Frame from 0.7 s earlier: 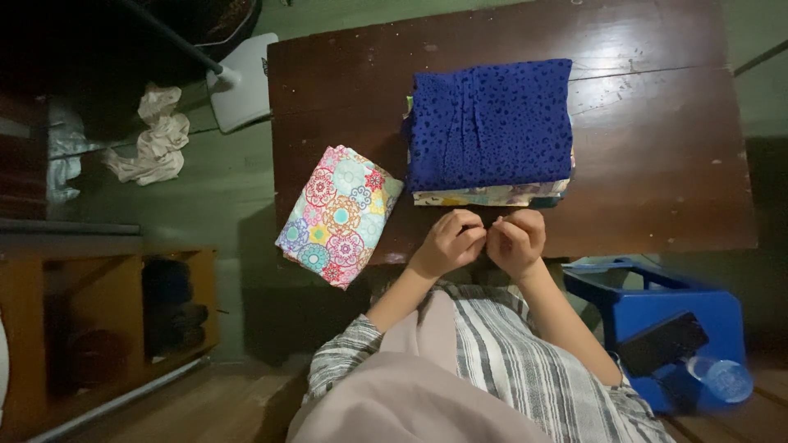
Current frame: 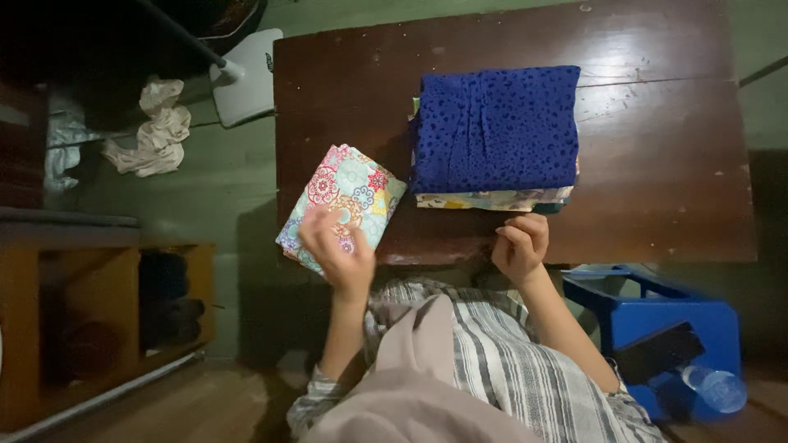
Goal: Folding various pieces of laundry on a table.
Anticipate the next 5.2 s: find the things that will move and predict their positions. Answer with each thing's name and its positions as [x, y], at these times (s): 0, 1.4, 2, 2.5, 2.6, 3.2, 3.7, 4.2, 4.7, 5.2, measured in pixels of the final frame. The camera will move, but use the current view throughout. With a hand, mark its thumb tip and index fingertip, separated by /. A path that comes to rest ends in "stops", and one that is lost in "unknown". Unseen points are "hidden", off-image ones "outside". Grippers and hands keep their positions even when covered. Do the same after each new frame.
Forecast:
folded colorful floral cloth: [342, 210] [344, 206] [352, 191] [354, 197] [353, 197] [355, 201] [355, 194] [354, 196] stops
left hand: [353, 225]/[343, 215] [319, 226]/[292, 233] [334, 207]/[294, 203] [341, 215]/[313, 199] [339, 214]/[305, 200] [323, 215]/[279, 231] [327, 200]/[297, 196] [327, 201]/[307, 188] [323, 207]/[276, 189] [322, 206]/[283, 224]
right hand: [508, 223]/[502, 228] [511, 222]/[510, 226] [518, 215]/[517, 218] [518, 216]/[516, 218] [517, 216]/[515, 217] [516, 215]/[514, 215] [515, 215]/[511, 216] stops

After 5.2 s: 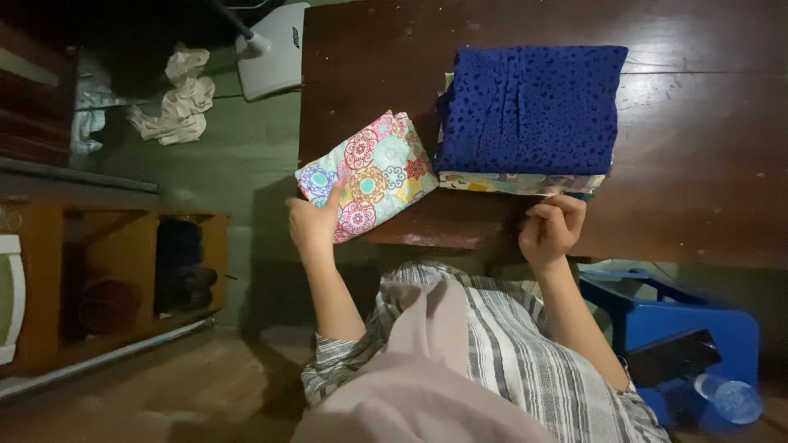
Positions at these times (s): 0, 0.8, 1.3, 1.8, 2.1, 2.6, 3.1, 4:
folded colorful floral cloth: [368, 177] [359, 191] [398, 259] [445, 240] [467, 228] [484, 210] [533, 121] [530, 101]
left hand: [340, 186]/[300, 201] [329, 200]/[309, 181] [344, 273]/[333, 235] [393, 239]/[381, 203] [415, 223]/[404, 191] [432, 202]/[421, 169] [473, 107]/[454, 70] [483, 81]/[468, 59]
right hand: [541, 207]/[535, 212] [531, 210]/[526, 208] [456, 255]/[447, 174] [593, 246]/[495, 199] [616, 271]/[512, 187] [537, 220]/[531, 189] [592, 110]/[585, 102] [583, 91]/[575, 78]

